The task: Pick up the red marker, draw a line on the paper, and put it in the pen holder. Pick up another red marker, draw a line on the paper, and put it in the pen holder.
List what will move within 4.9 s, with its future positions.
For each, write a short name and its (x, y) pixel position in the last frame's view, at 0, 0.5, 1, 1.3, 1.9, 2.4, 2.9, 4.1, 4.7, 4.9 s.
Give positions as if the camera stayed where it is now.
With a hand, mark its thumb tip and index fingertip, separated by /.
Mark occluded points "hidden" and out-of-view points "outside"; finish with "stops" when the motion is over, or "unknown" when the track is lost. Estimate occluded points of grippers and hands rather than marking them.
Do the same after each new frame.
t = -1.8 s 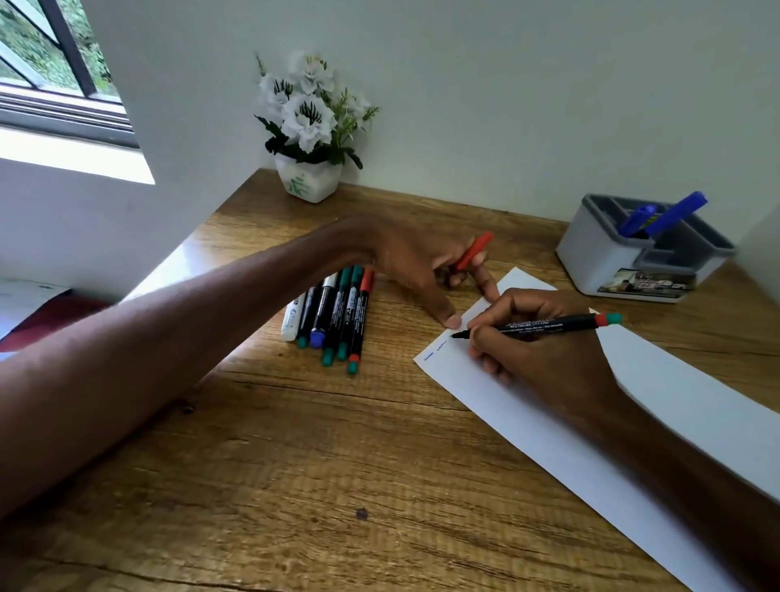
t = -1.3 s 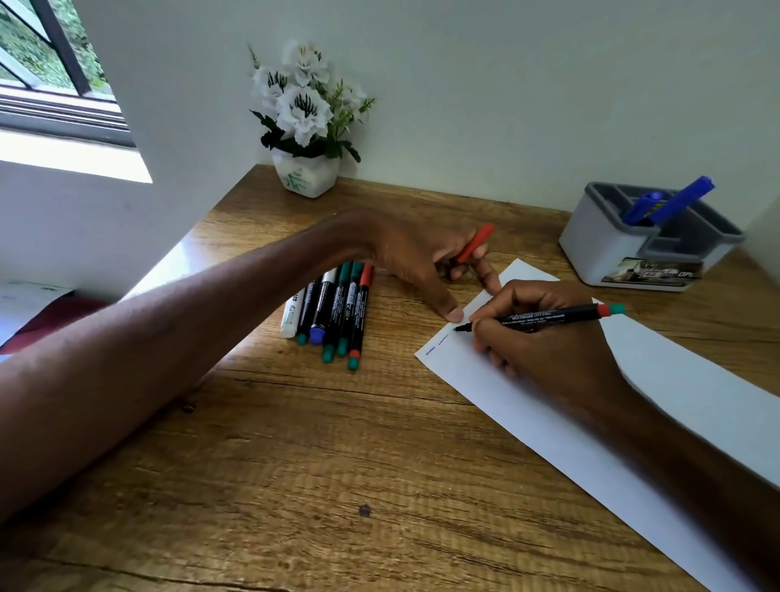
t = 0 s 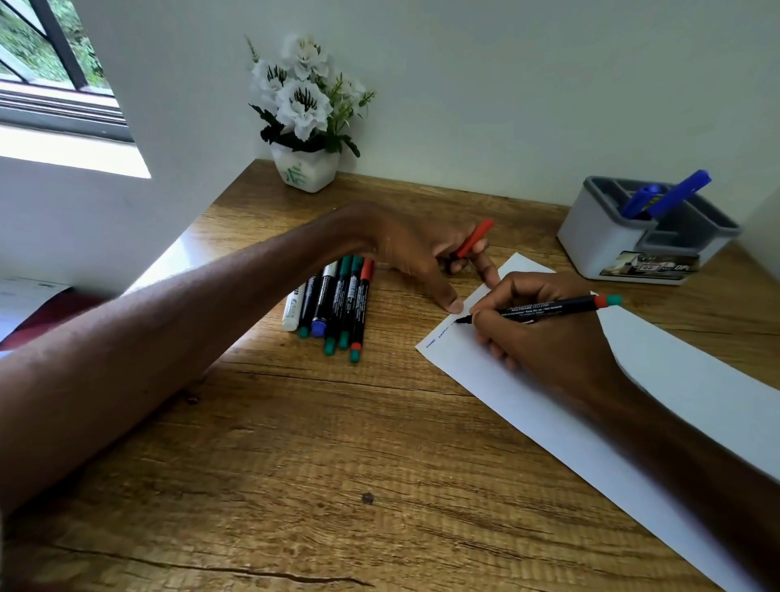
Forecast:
red marker: (540, 310) (561, 299) (614, 242) (623, 244) (619, 237) (605, 244) (567, 226) (665, 203) stops
right hand: (476, 311)/(473, 319) (490, 293)/(489, 302) (585, 227)/(564, 215) (591, 228)/(572, 219) (589, 218)/(580, 218) (565, 231)/(551, 230) (557, 225)/(558, 193) (687, 156)/(668, 162) (406, 295)/(377, 285) (397, 309)/(358, 290)

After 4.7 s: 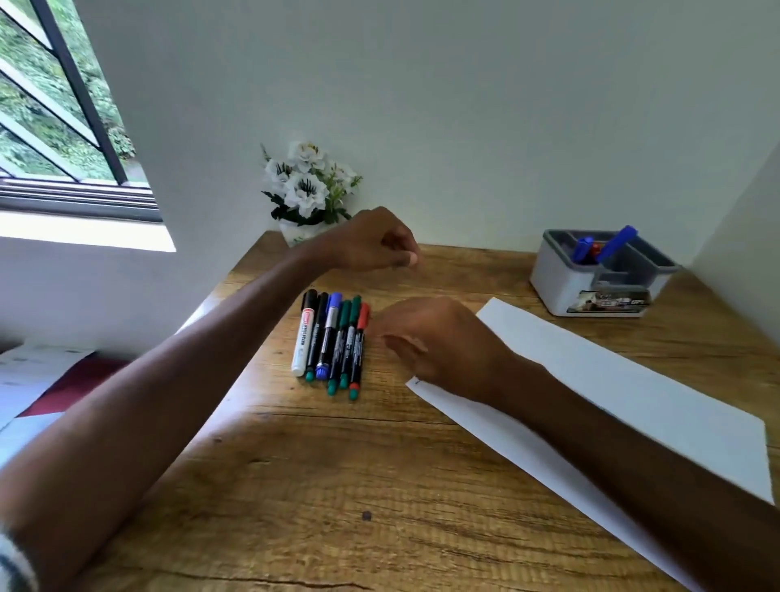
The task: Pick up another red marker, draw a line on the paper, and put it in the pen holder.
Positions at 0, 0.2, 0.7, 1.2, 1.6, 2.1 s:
red marker: (358, 350) (358, 350) (400, 326) (486, 301) (485, 290) (517, 311)
left hand: (414, 259)/(417, 261) (422, 258)/(424, 260) (430, 266)/(432, 275) (447, 274)/(453, 276) (462, 288)/(465, 281) (435, 266)/(438, 263)
right hand: (394, 340)/(369, 333) (388, 353)/(354, 338) (410, 323)/(391, 318) (491, 305)/(487, 294) (464, 288)/(468, 312) (508, 289)/(486, 282)

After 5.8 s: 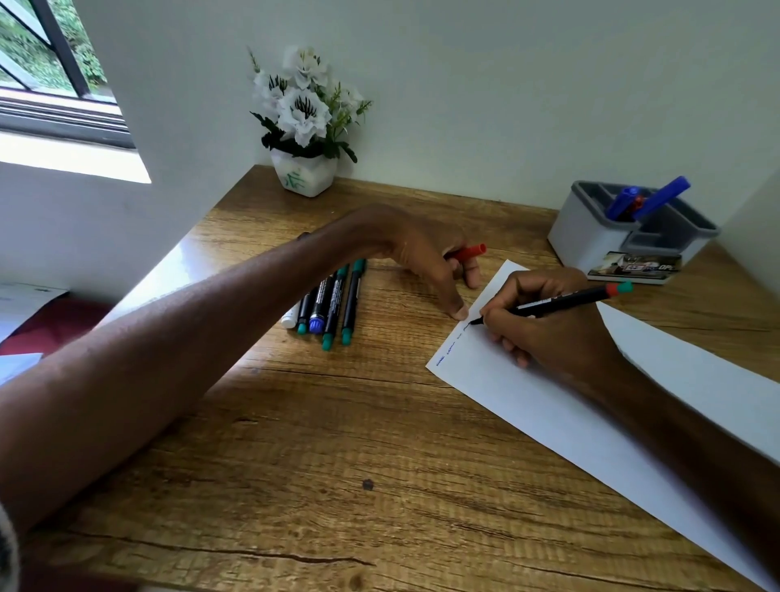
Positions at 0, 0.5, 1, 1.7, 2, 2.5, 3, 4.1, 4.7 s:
red marker: (552, 304) (598, 271) (570, 274) (553, 282) (539, 278) (575, 252) (562, 231) (635, 180) (632, 183)
right hand: (485, 309)/(490, 321) (533, 258)/(530, 255) (529, 262)/(524, 258) (512, 271)/(514, 265) (506, 273)/(523, 264) (546, 244)/(550, 243) (553, 231)/(553, 208) (658, 152)/(644, 154) (409, 299)/(395, 299)

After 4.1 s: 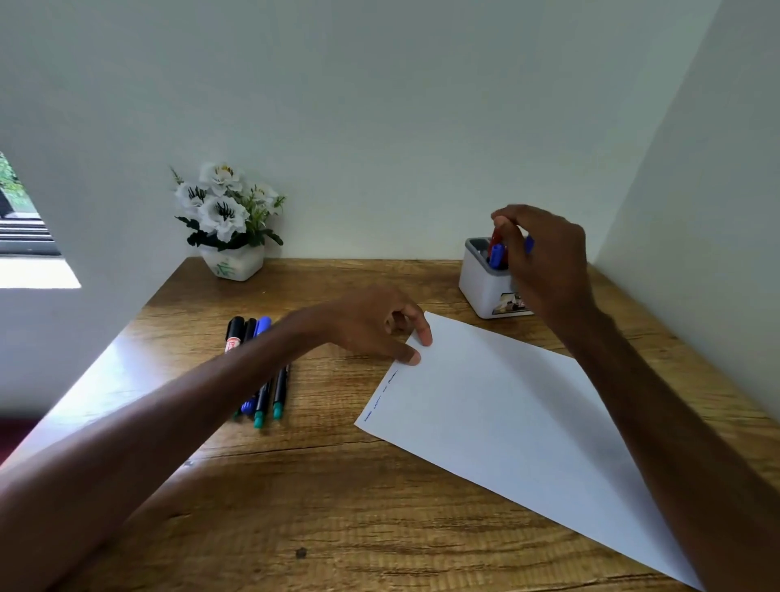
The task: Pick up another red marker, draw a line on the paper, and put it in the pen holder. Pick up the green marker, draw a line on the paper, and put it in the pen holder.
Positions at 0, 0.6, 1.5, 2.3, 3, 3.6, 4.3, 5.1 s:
green marker: (282, 383) (282, 383) (347, 322) (404, 307) (405, 303) (444, 299) (469, 323) (457, 339)
left hand: (418, 353)/(429, 338) (367, 290)/(374, 287) (352, 304)/(366, 305) (379, 306)/(392, 291) (381, 296)/(390, 296) (379, 294)/(385, 304) (397, 347)/(403, 337) (394, 349)/(395, 340)
right hand: (505, 217)/(499, 217) (328, 366)/(316, 367) (352, 328)/(339, 321) (398, 308)/(392, 311) (409, 299)/(407, 298) (415, 284)/(412, 293) (434, 322)/(432, 315) (415, 347)/(419, 354)

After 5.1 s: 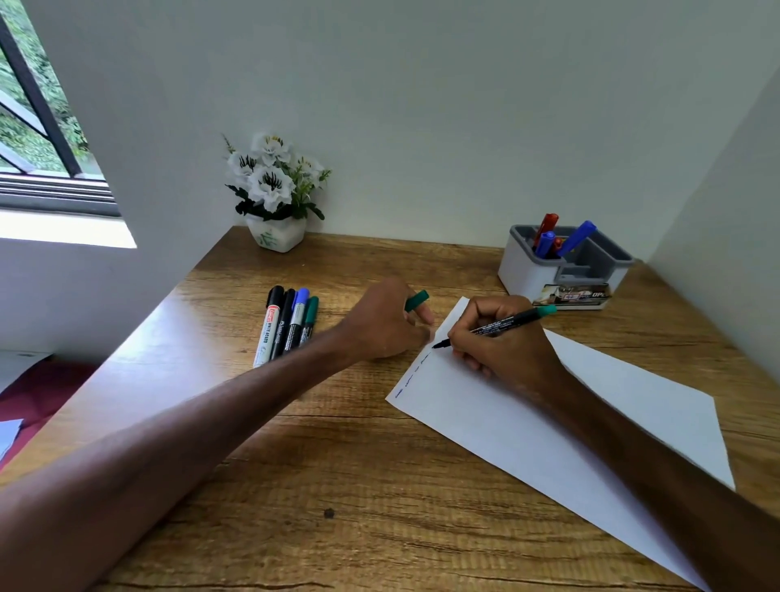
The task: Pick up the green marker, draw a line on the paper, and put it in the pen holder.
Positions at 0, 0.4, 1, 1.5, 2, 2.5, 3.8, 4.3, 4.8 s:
green marker: (496, 327) (495, 330) (495, 327) (496, 323) (515, 309) (503, 296) (495, 287) (450, 276) (582, 198)
left hand: (428, 332)/(430, 323) (431, 332)/(430, 323) (431, 332)/(431, 322) (429, 332)/(429, 323) (431, 330)/(432, 322) (435, 315)/(422, 321) (439, 281)/(441, 297) (432, 257)/(431, 258) (452, 321)/(463, 303)
right hand: (451, 331)/(455, 339) (446, 337)/(452, 343) (450, 331)/(457, 340) (454, 327)/(458, 336) (468, 312)/(469, 321) (471, 286)/(456, 279) (467, 287)/(462, 282) (462, 295)/(458, 275) (563, 219)/(654, 123)

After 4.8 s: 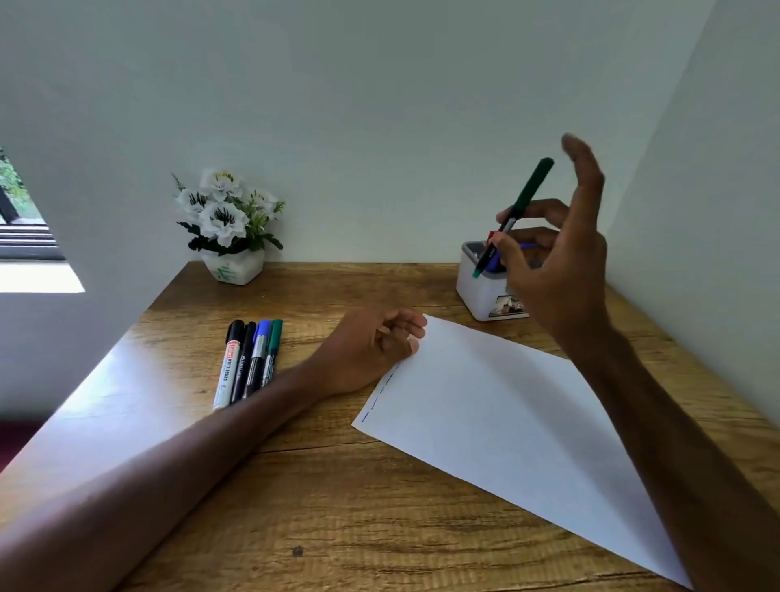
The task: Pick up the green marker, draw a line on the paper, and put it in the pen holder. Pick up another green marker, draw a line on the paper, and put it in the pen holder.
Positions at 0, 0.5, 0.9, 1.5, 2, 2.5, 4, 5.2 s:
green marker: (513, 217) (558, 196) (540, 207) (518, 229) (504, 244) stops
green marker: (271, 358) (271, 358) (271, 358) (271, 358) (271, 358) (270, 384) (439, 319) (444, 337)
left hand: (412, 340)/(422, 321) (415, 348)/(425, 327) (413, 349)/(424, 330) (412, 349)/(424, 330) (392, 311)/(402, 311) (309, 276)/(321, 269) (401, 318)/(404, 313) (391, 353)/(381, 316)
right hand: (501, 237)/(566, 149) (549, 206)/(613, 145) (532, 212)/(579, 157) (511, 235)/(502, 229) (424, 264)/(417, 257) (295, 368)/(260, 358) (416, 311)/(440, 340) (409, 342)/(403, 337)

